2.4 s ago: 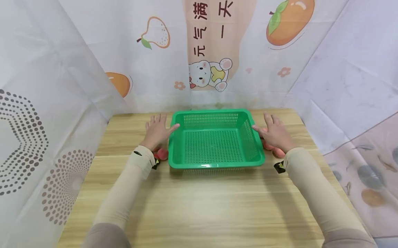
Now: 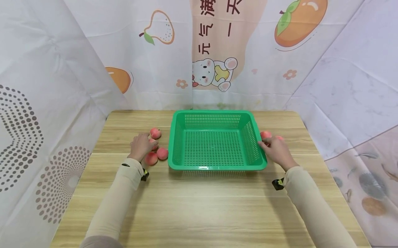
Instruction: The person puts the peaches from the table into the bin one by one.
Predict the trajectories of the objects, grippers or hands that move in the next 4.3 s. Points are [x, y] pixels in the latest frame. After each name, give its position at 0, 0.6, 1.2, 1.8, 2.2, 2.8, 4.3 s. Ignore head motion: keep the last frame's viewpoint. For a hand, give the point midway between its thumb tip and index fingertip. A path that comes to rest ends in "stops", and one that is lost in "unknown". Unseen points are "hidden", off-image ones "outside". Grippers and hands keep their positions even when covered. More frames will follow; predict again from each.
pink peach: [153, 145] [153, 144] [152, 143] [152, 143] [151, 141] [152, 129] [188, 113]
left hand: [155, 139] [153, 143] [153, 143] [153, 142] [152, 139] [154, 127] [192, 117]

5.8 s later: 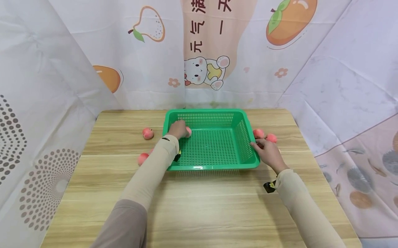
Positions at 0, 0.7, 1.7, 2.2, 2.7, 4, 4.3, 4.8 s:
left hand: [189, 134] [189, 134] [190, 123] [186, 117] [174, 112] [152, 123] [152, 127] [149, 130]

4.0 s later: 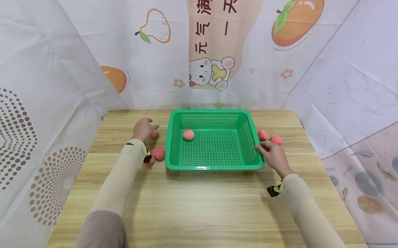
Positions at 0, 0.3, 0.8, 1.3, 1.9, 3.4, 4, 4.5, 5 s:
pink peach with stem: [154, 134] [154, 134] [153, 132] [153, 132] [153, 132] [158, 115] [168, 109] [178, 110] [190, 111]
left hand: [157, 123] [156, 127] [154, 130] [155, 131] [155, 130] [161, 113] [173, 108] [183, 108] [196, 111]

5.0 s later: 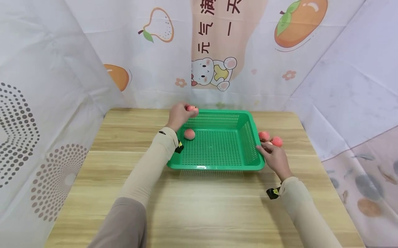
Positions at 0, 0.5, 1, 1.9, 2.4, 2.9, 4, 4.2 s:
pink peach with stem: [192, 111] [199, 119] [202, 127] [201, 132] stops
left hand: [198, 111] [204, 118] [207, 125] [204, 133] [206, 124] [199, 119] [167, 125] [166, 134]

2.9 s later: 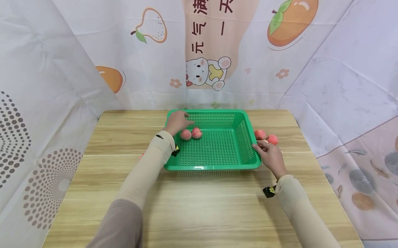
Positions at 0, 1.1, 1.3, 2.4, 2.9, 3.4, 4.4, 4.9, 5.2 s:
deep pink peach: [156, 155] [156, 155] [156, 155] [155, 156] [153, 149] [153, 132] [173, 129] [185, 134] [187, 140]
left hand: [194, 119] [162, 126] [161, 136] [159, 156] [156, 145] [157, 130] [178, 127] [189, 133] [188, 140]

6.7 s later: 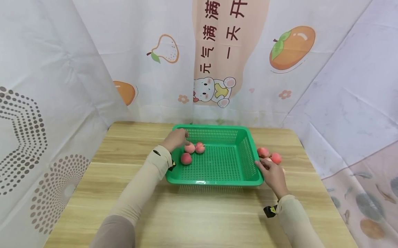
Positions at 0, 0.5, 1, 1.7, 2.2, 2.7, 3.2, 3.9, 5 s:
pink-orange peach: [148, 170] [148, 170] [148, 170] [148, 170] [148, 170] [148, 170] [149, 170] [151, 166] [151, 161]
left hand: [192, 141] [181, 135] [170, 135] [161, 145] [158, 158] [152, 168] [151, 172] [152, 168] [154, 162]

